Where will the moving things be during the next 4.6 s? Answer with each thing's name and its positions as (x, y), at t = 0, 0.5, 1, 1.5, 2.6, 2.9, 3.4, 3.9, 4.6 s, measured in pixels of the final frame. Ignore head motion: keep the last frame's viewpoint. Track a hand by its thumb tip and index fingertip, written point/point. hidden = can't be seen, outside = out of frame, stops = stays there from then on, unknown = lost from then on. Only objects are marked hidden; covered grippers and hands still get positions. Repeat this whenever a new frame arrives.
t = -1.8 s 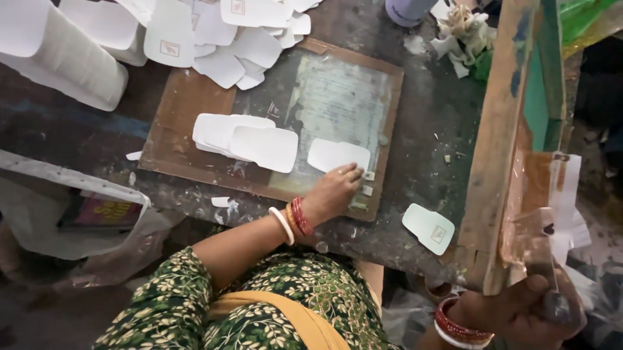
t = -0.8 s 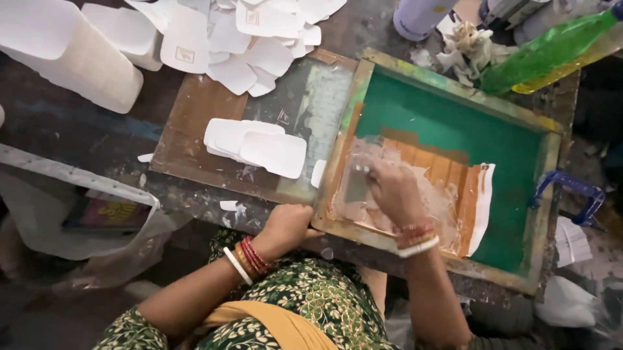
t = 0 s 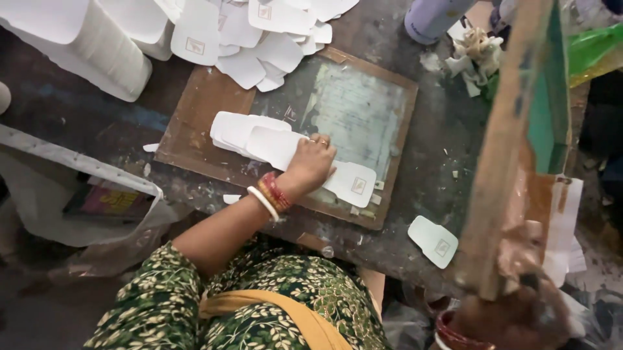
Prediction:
wooden screen-printing frame with green mesh: (531, 156) (553, 164) (543, 162) (540, 166) (439, 162) (435, 168) (451, 168) (485, 155) (510, 162)
small metal squeegee: (531, 282) (564, 289) (557, 280) (561, 284) (369, 206) (371, 163) (383, 230) (483, 273) (534, 282)
white fabric cutout: (349, 183) (310, 120) (245, 17) (245, 17) (245, 17) (245, 17) (245, 17) (245, 17) hidden
white fabric cutout: (273, 146) (282, 151) (331, 165) (350, 159) (324, 167) stops
white fabric cutout: hidden hidden (256, 134) (256, 134) (256, 134) (256, 134) (256, 134) (256, 134) (317, 168)
left hand: (334, 165)/(332, 156) (295, 171)/(298, 153) (339, 201)/(355, 189) (358, 193)/(364, 187) (324, 232)/(305, 223) (326, 232)/(305, 219) (338, 244)/(319, 231) (306, 126)/(302, 121) (334, 195)/(339, 185)
right hand: (528, 296)/(545, 294) (552, 299)/(555, 296) (553, 299)/(573, 297) (561, 298)/(580, 296) (368, 209)/(375, 203) (368, 169)/(369, 162) (384, 234)/(388, 228) (478, 268)/(490, 269) (525, 294)/(539, 289)

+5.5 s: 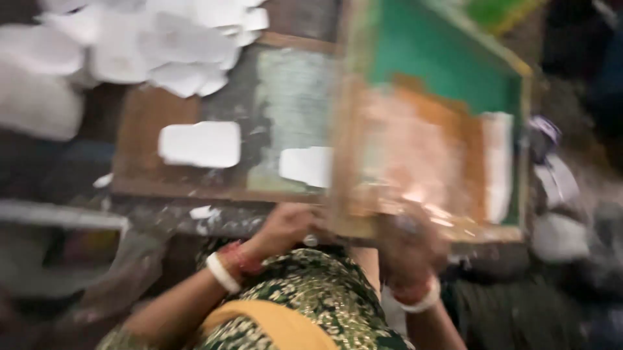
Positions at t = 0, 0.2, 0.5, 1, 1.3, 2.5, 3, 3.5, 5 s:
wooden screen-printing frame with green mesh: (433, 126) (386, 151) (377, 155) (386, 163) (472, 178) (505, 183) (508, 179) (498, 173) (407, 161)
small metal squeegee: (404, 219) (322, 200) (323, 172) (353, 248) (452, 273) (494, 286) (491, 283) (490, 286) (338, 240)
white fabric cutout: (306, 165) (306, 165) (306, 165) (295, 200) (290, 217) hidden hidden hidden hidden
white fabric cutout: (201, 144) (201, 144) (201, 144) (201, 144) (201, 144) hidden hidden (265, 201) (287, 196)
left hand: (308, 215)/(318, 216) (289, 244)/(267, 236) (284, 251)/(261, 241) (273, 287)/(280, 261) (262, 195)/(257, 176) unknown
right hand: (375, 220)/(384, 210) (324, 207)/(324, 195) (320, 191)/(315, 180) (352, 271)/(354, 254) (439, 279)/(460, 275) (490, 296)/(502, 293) (488, 292)/(500, 288) (489, 295)/(500, 290) (347, 253)/(341, 240)

